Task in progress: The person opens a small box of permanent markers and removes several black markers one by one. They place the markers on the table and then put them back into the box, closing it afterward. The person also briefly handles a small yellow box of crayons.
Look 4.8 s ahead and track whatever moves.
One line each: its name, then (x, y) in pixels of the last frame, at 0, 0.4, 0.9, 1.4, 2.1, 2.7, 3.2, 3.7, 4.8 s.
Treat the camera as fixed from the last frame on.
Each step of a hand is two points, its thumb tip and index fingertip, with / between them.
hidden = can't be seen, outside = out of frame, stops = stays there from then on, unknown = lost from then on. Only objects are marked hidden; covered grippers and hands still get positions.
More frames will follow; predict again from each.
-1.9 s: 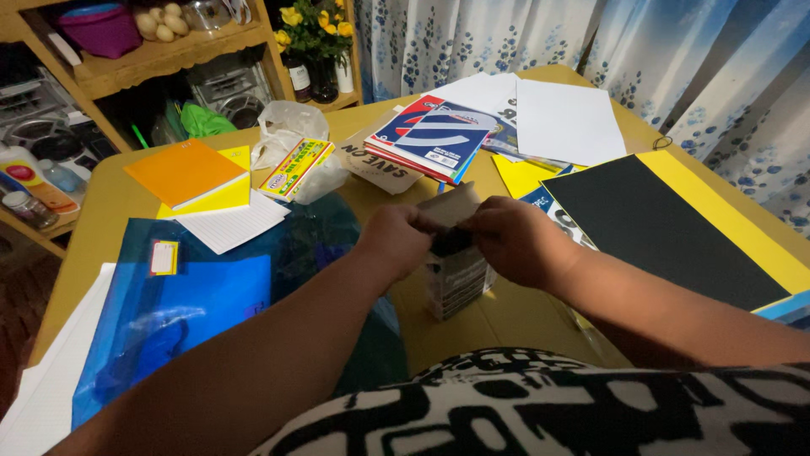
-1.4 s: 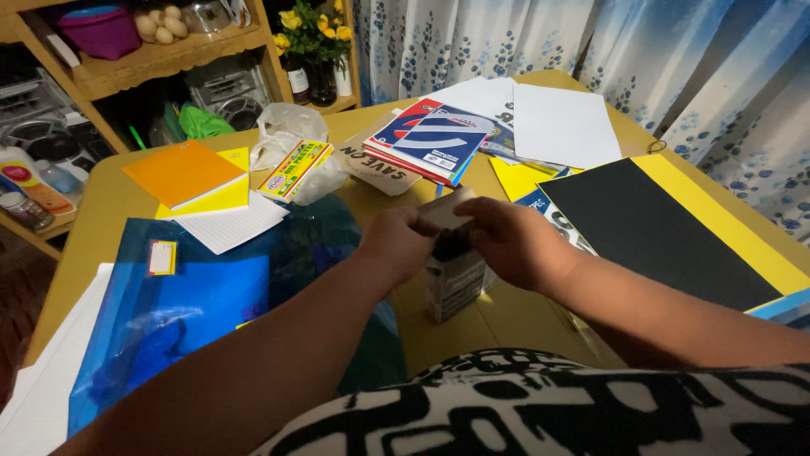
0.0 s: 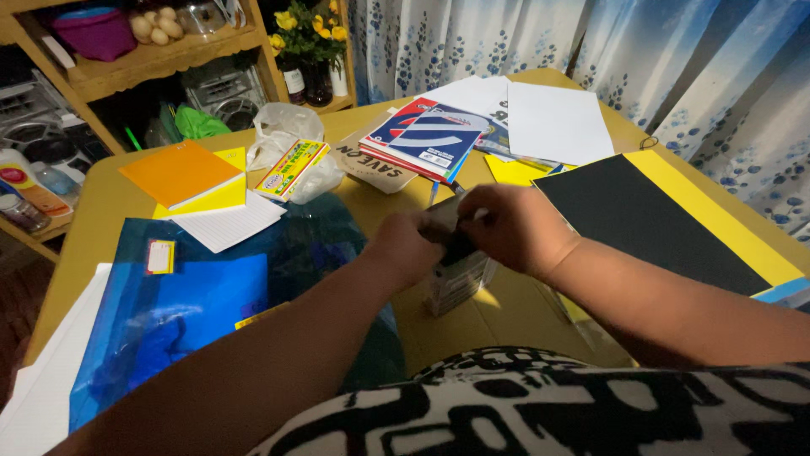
small cardboard box of permanent markers: (457, 263) (456, 265) (455, 265) (469, 253) (503, 146) (512, 114) (512, 115) (510, 121) (503, 139)
bunch of black markers: (457, 243) (456, 245) (455, 245) (475, 230) (512, 154) (517, 126) (503, 133) (498, 142) (510, 144)
left hand: (443, 248)/(447, 234) (443, 250)/(448, 233) (443, 253)/(443, 238) (476, 270)/(467, 233) (475, 178)/(475, 144) (487, 145)/(488, 107) (483, 156)/(488, 114) (483, 161)/(490, 121) (481, 181)/(480, 132)
right hand: (468, 230)/(465, 218) (471, 233)/(465, 226) (464, 236)/(468, 224) (491, 212)/(494, 195) (540, 157)/(554, 124) (544, 135)/(564, 90) (536, 144)/(547, 117) (524, 147)/(541, 130) (548, 138)/(545, 118)

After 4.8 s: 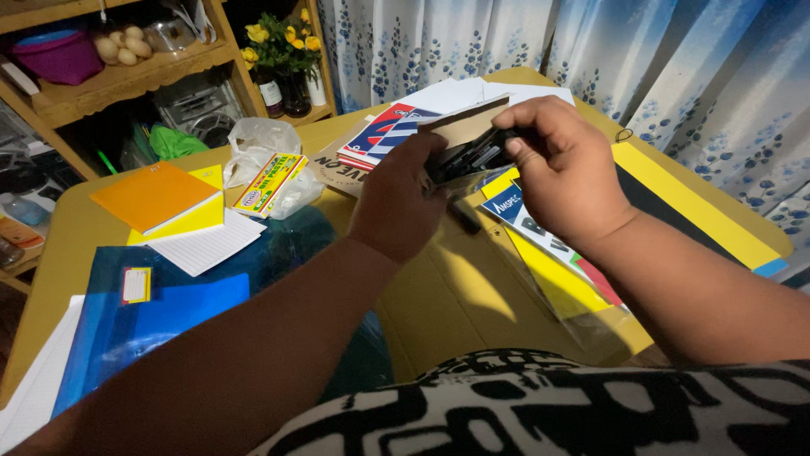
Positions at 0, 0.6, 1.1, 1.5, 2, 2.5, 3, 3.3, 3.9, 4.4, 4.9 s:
small cardboard box of permanent markers: (466, 149) (458, 173) (448, 225) (442, 238) (444, 245) (455, 241) (484, 224) (489, 215) (478, 221) (459, 206) (472, 175)
bunch of black markers: (472, 155) (487, 157) (481, 173) (464, 194) (462, 191) (470, 187) (502, 178) (514, 185) (522, 171) (515, 173) (543, 139)
left hand: (448, 192)/(442, 144) (437, 202)/(430, 166) (435, 227)/(420, 188) (431, 228)/(417, 186) (430, 199)/(418, 190) (449, 198)/(430, 185) (486, 192)/(461, 180) (485, 188)/(461, 180) (471, 187)/(444, 193) (460, 228)/(435, 191) (461, 204)/(440, 150)
right hand: (509, 146)/(503, 127) (542, 120)/(540, 100) (558, 129)/(547, 131) (532, 167)/(521, 173) (527, 170)/(518, 176) (521, 171)/(511, 185) (533, 161)/(516, 173) (549, 167)/(523, 170) (570, 136)/(552, 153) (547, 133)/(550, 138) (586, 109)/(604, 97)

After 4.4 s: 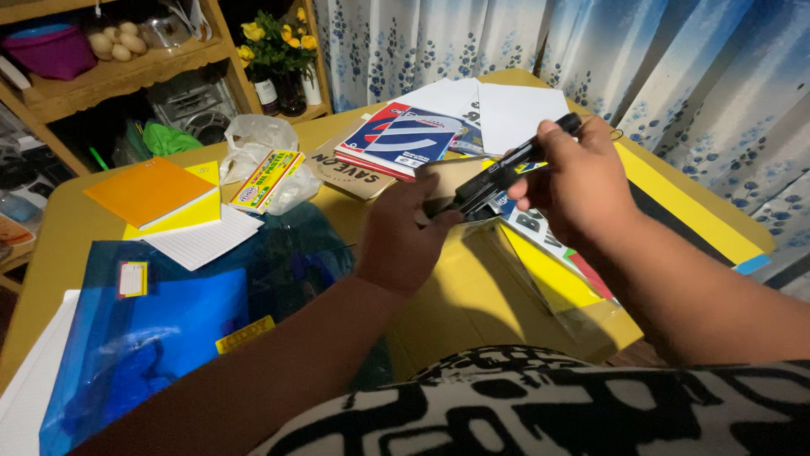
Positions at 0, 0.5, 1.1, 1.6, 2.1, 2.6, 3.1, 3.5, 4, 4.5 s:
small cardboard box of permanent markers: (458, 196) (471, 165) (467, 164) (470, 182) (460, 194) (443, 226) (429, 257) (427, 265) (429, 254) (431, 255)
bunch of black markers: (513, 165) (541, 130) (477, 174) hidden hidden hidden hidden hidden hidden hidden
left hand: (459, 218)/(435, 181) (460, 193)/(441, 140) (467, 192)/(451, 145) (460, 200)/(444, 156) (438, 236)/(425, 184) (430, 252)/(422, 211) (420, 291)/(409, 243) (415, 298)/(408, 249) (417, 291)/(405, 241) (417, 284)/(409, 239)
right hand: (544, 125)/(547, 130) (582, 101)/(600, 90) (498, 188)/(495, 155) (503, 198)/(506, 174) (508, 161)/(509, 177) (485, 195)/(484, 208) (474, 230)/(470, 240) (480, 231)/(471, 245) (471, 219)/(469, 226) (456, 251)/(456, 247)

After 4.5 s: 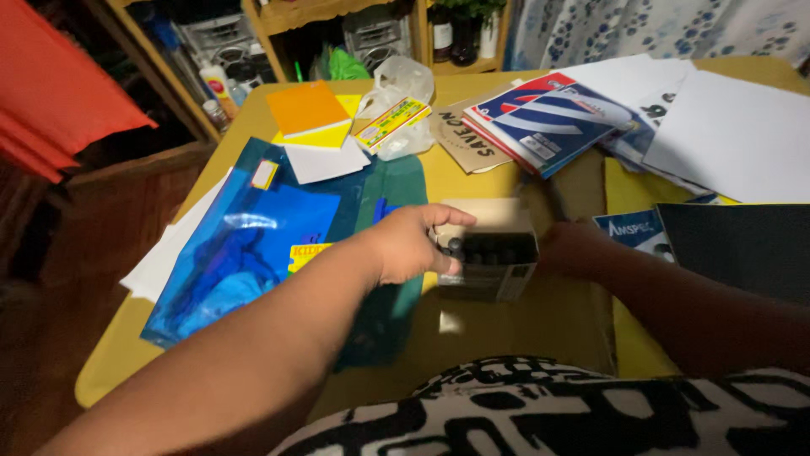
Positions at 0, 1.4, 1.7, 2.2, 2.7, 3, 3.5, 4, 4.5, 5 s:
small cardboard box of permanent markers: (489, 253) (494, 267) (494, 268) (497, 267) (493, 259) (486, 259) (482, 257) (476, 252) (472, 246) (479, 248)
black permanent marker: (556, 203) (582, 193) (596, 197) (461, 360) hidden hidden hidden (450, 339) (527, 295) (609, 210)
left hand: (457, 275)/(475, 227) (465, 294)/(480, 243) (467, 297)/(480, 245) (465, 295)/(479, 245) (463, 281)/(475, 235) (461, 279)/(475, 235) (456, 275)/(467, 231) (453, 274)/(464, 224) stops
right hand: (548, 260)/(552, 256) (556, 230)/(598, 156) (552, 240)/(619, 129) (640, 135)/(619, 166) (516, 358)/(510, 338) (451, 329)/(449, 302) (415, 363)/(410, 326) (487, 336)/(487, 319) (541, 316)/(553, 308) (634, 219)/(634, 203)

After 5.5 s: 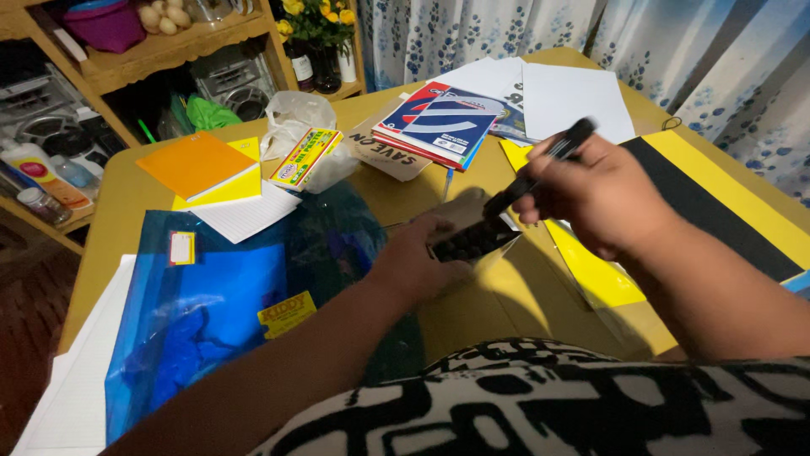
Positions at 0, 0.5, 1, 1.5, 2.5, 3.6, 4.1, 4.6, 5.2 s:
small cardboard box of permanent markers: (472, 236) (473, 235) (470, 241) (473, 238) (468, 236) (474, 237) (474, 236) (488, 268) (483, 265)
black permanent marker: (539, 168) (539, 180) (522, 189) (526, 191) (497, 224) hidden hidden hidden hidden
left hand: (465, 273)/(448, 228) (466, 270)/(450, 219) (463, 267)/(445, 226) (463, 265)/(444, 224) (464, 266)/(446, 220) (467, 272)/(449, 225) (464, 274)/(447, 227) (468, 313)/(463, 254) (464, 304)/(460, 248)
right hand: (541, 163)/(541, 158) (535, 186)/(545, 162) (557, 164)/(542, 170) (539, 185)/(544, 175) (497, 233)/(507, 200) (487, 228)/(510, 225) (507, 228)/(515, 219) (542, 258)/(545, 249) (532, 277)/(516, 261)

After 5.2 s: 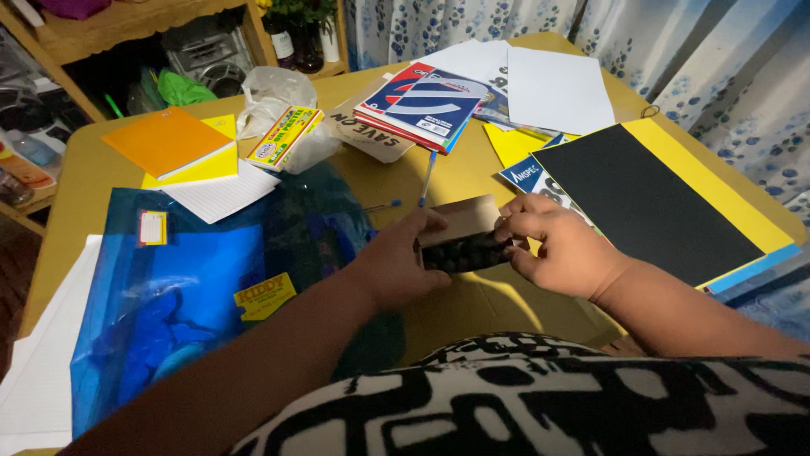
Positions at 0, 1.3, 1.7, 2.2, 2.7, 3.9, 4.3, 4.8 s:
small cardboard box of permanent markers: (464, 244) (466, 230) (462, 234) (453, 244) (450, 245) (446, 254) stops
left hand: (446, 284)/(441, 228) (447, 242)/(416, 240) (440, 261)/(416, 244) (433, 258)/(419, 232) (435, 257)/(422, 230) (410, 244)/(419, 213) (423, 263)/(418, 220) (425, 250)/(416, 224)
right hand: (513, 256)/(498, 241) (518, 202)/(525, 194) (508, 216)/(515, 210) (501, 229)/(502, 216) (493, 250)/(489, 229) (495, 238)/(476, 216) (486, 231)/(475, 220) (482, 237)/(471, 221)

